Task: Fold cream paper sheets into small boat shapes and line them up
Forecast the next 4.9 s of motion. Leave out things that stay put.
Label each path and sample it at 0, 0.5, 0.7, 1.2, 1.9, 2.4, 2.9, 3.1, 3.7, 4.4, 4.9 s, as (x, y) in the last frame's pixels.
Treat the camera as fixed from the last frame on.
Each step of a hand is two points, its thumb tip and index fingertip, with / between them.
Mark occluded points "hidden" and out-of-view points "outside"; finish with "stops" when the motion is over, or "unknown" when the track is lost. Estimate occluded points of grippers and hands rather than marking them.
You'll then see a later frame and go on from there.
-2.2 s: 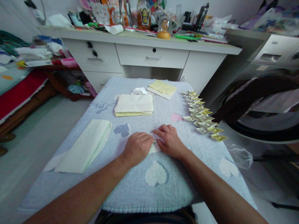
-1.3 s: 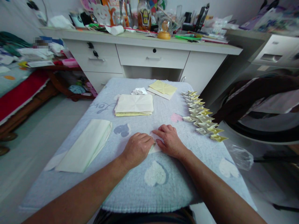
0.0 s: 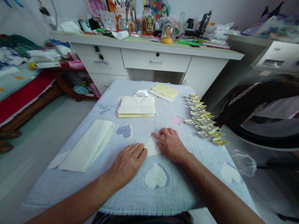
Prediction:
left hand: (141, 155)/(146, 152) (150, 149)/(154, 145) (145, 154)/(150, 151) (151, 145)/(154, 145) (153, 143)/(157, 140) (153, 143)/(158, 141) (153, 142)/(157, 140) (153, 141)/(156, 139) (153, 142)/(156, 136) stops
right hand: (158, 143)/(153, 134) (158, 143)/(153, 135) (158, 144)/(153, 135) (158, 143)/(152, 135) (164, 136)/(165, 131) (163, 137)/(164, 127) (165, 140)/(159, 139) (164, 143)/(159, 141) (164, 144)/(158, 143) stops

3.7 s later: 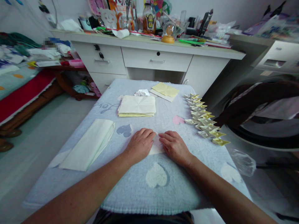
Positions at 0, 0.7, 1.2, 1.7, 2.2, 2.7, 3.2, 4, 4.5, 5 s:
right hand: (164, 143)/(158, 143) (163, 144)/(158, 143) (163, 145)/(157, 143) (164, 145)/(157, 142) (164, 146)/(157, 142) (170, 151)/(162, 145) (181, 156)/(174, 152) (166, 143)/(163, 144) (165, 145)/(161, 145) (165, 144)/(160, 144)

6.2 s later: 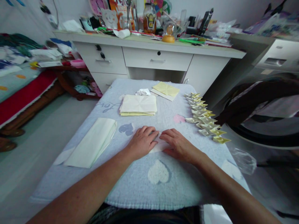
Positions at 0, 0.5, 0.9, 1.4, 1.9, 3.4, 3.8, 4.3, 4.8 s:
left hand: (157, 142)/(160, 134) (158, 148)/(159, 141) (157, 154)/(157, 144) (155, 146)/(155, 147) (153, 142)/(150, 144) (150, 142)/(161, 142) (149, 143)/(157, 133) (146, 143)/(153, 132) (144, 144)/(153, 132)
right hand: (166, 150)/(160, 141) (164, 152)/(160, 141) (166, 151)/(161, 143) (167, 145)/(164, 145) (166, 140)/(167, 141) (173, 134)/(171, 133) (160, 142)/(160, 143) (151, 143)/(159, 139) (164, 141)/(170, 135)

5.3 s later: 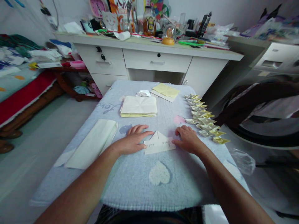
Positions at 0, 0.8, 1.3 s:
partly folded cream paper sheet: (159, 143) (158, 138) (162, 130)
left hand: (143, 146)/(153, 134) (151, 143)/(151, 139) (159, 139)/(160, 133)
right hand: (173, 140)/(176, 135) (163, 134)/(166, 132) (162, 132)/(159, 129)

